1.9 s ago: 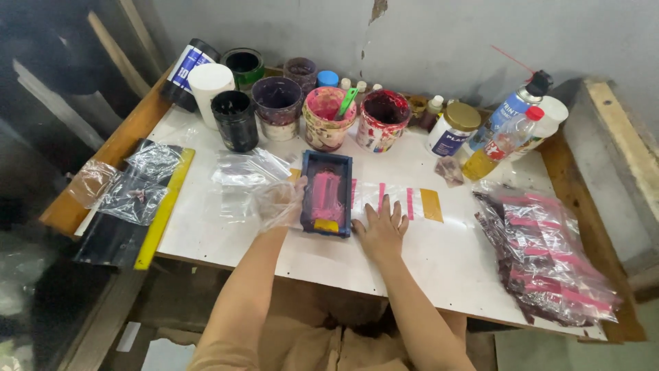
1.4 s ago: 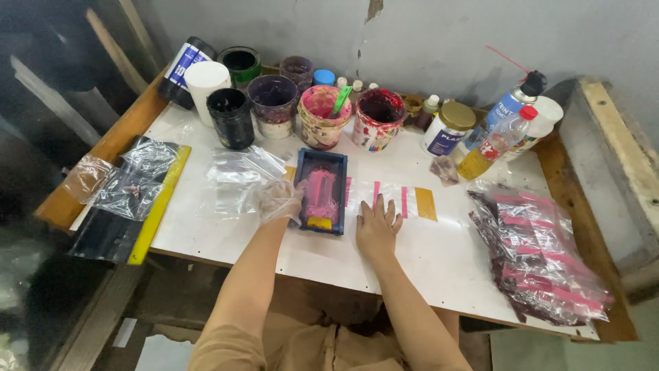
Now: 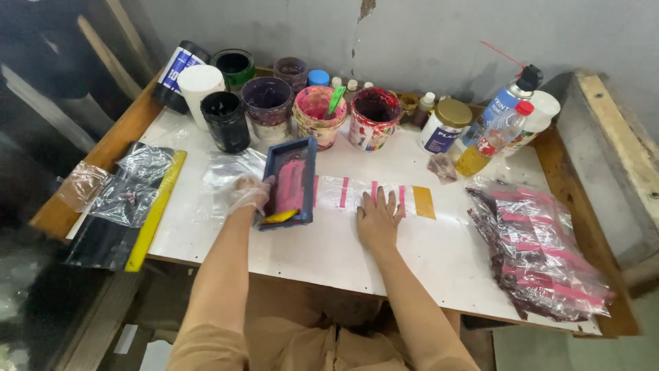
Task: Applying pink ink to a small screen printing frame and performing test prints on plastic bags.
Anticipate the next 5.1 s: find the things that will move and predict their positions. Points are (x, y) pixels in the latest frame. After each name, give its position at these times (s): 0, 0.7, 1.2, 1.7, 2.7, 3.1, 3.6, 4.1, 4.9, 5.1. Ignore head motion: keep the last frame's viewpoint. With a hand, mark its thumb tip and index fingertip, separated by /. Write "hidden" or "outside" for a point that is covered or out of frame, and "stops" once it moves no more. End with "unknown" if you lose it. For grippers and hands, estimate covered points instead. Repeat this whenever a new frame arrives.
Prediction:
blue screen printing frame with pink ink and yellow squeegee: (289, 183) (291, 216) (327, 246) (318, 249) (194, 211) (187, 212) (182, 212) (169, 226) stops
left hand: (266, 190)/(261, 192) (282, 200)/(262, 216) (317, 224)/(298, 227) (316, 224)/(302, 217) (144, 210)/(129, 214) (128, 211)/(122, 218) (113, 205)/(114, 211) (205, 167)/(199, 179) (304, 159)/(287, 166) (303, 154)/(292, 165)
right hand: (360, 209)/(365, 195) (376, 212)/(379, 205) (399, 214)/(402, 210) (400, 214)/(403, 210) (349, 207)/(349, 199) (214, 237)/(208, 212) (206, 232)/(200, 212) (239, 229)/(238, 200) (421, 186)/(421, 187) (432, 179)/(417, 184)

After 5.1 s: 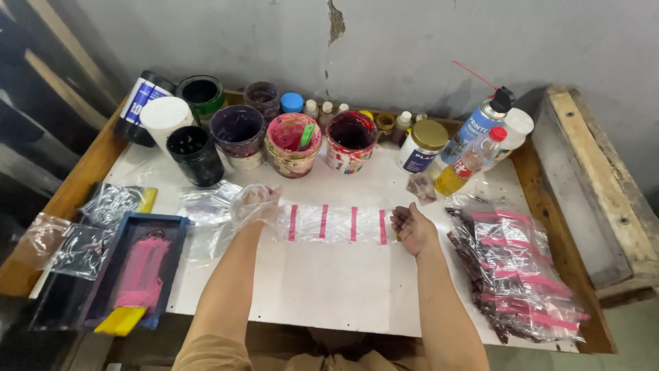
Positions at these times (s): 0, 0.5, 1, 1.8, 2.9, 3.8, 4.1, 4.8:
small ink-stained rag: (421, 188) (422, 188) (391, 188) (352, 198) (325, 193) (330, 204) (335, 205) (335, 207)
left hand: (281, 180)/(270, 192) (328, 187)/(322, 197) (353, 195)/(350, 205) (346, 178)/(347, 191) (328, 214)/(325, 183) (336, 188)/(339, 192) (343, 194)/(340, 187) (343, 195)/(342, 202)
right hand: (413, 203)/(398, 208) (423, 190)/(430, 188) (389, 193)/(391, 189) (384, 201)/(359, 187) (333, 234)/(347, 217) (325, 242)/(327, 228) stops

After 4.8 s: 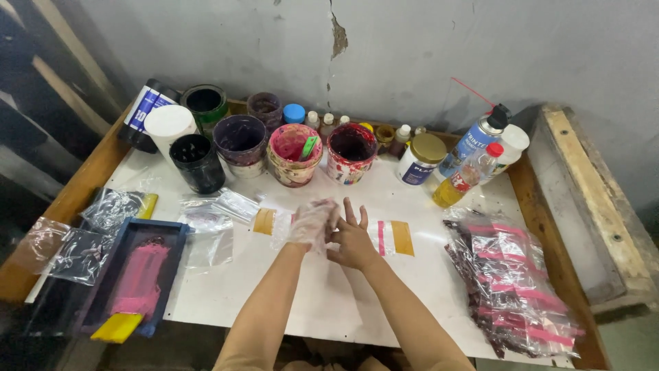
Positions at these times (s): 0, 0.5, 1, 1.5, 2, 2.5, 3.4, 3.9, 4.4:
small ink-stained rag: (333, 218) (322, 204) (329, 214) (324, 217) (312, 198) (320, 213) (317, 212) (316, 210) (313, 205)
left hand: (341, 207)/(339, 213) (324, 192)/(327, 203) (335, 202)/(330, 217) (321, 197)/(331, 213) (306, 182)/(306, 201) (323, 189)/(324, 206) (319, 204)/(328, 215) (320, 205)/(315, 207) (330, 208)/(324, 213)
right hand: (325, 252)/(328, 244) (318, 262)/(316, 244) (323, 259)/(323, 249) (318, 263)/(318, 244) (320, 259)/(322, 250) (323, 254)/(325, 245) (319, 259)/(320, 247) stops

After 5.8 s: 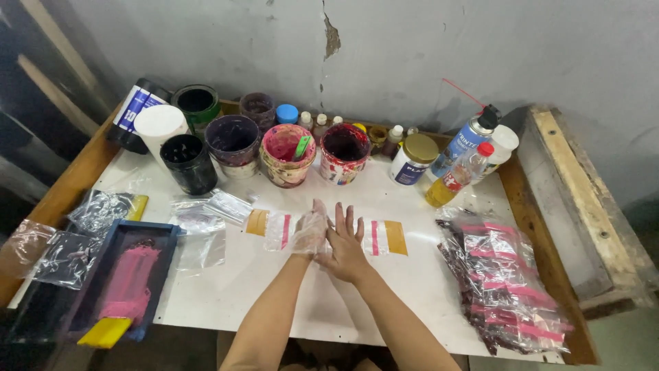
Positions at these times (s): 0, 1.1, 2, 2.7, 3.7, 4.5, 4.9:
small ink-stained rag: (321, 210) (322, 215) (334, 218) (345, 233) stops
left hand: (316, 197)/(334, 229) (327, 199)/(326, 215) (340, 202)/(336, 223) (343, 220)/(335, 223) (357, 216)/(360, 222) (343, 240)/(348, 237) (354, 238)/(361, 238)
right hand: (310, 257)/(323, 218) (311, 258)/(325, 227) (317, 258)/(330, 241) (349, 247)/(358, 243) (348, 254)/(357, 250) (346, 262)/(355, 259) (346, 262)/(356, 258)

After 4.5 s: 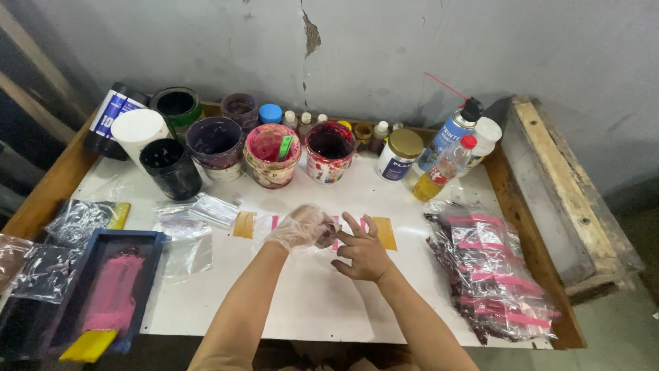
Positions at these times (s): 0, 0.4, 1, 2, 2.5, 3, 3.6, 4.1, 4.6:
small ink-stained rag: (326, 233) (329, 235) (319, 205) (374, 187) stops
left hand: (330, 238)/(335, 235) (339, 236)/(346, 235) (324, 204)/(332, 197) (216, 214)/(213, 219) (247, 212)/(241, 217) (250, 208)/(244, 215) (261, 201)/(250, 206) (252, 204)/(239, 211) (267, 204)/(262, 199)
right hand: (333, 260)/(342, 256) (333, 260)/(343, 256) (339, 255)/(344, 251) (386, 218)/(388, 214) (378, 219)/(381, 213) (372, 217)/(372, 215) (374, 216)/(375, 216) (383, 223)/(382, 223) (386, 226)/(385, 225)

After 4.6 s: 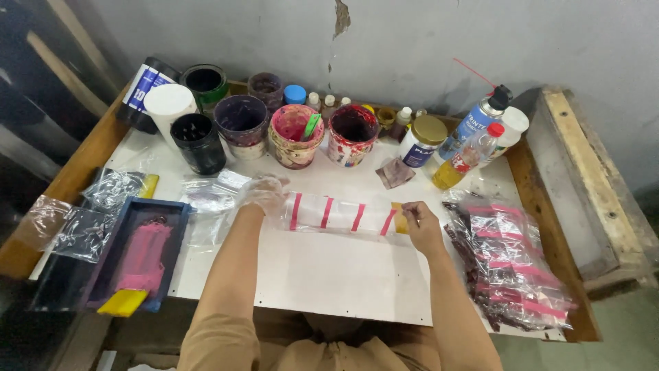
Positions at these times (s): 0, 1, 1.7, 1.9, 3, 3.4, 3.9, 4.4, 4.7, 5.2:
clear plastic bag strip with four pink stripes: (342, 214) (342, 209) (311, 220) (311, 220) (315, 222) (322, 217) (410, 226) (502, 251) (524, 253) (503, 257)
left hand: (289, 183)/(284, 179) (303, 184)/(303, 180) (254, 190)/(249, 193) (250, 195)/(246, 196) (250, 203)/(245, 217) (266, 195)/(261, 200) (368, 187)/(359, 192) (484, 178)/(465, 180) (510, 183)/(497, 179) (479, 195)/(483, 190)
right hand: (408, 211)/(406, 209) (428, 226)/(429, 221) (373, 231)/(377, 229) (363, 232)/(367, 231) (369, 228)/(371, 223) (375, 230)/(379, 225) (462, 263)/(470, 259) (549, 324)/(553, 325) (551, 328)/(551, 330) (511, 310)/(512, 311)

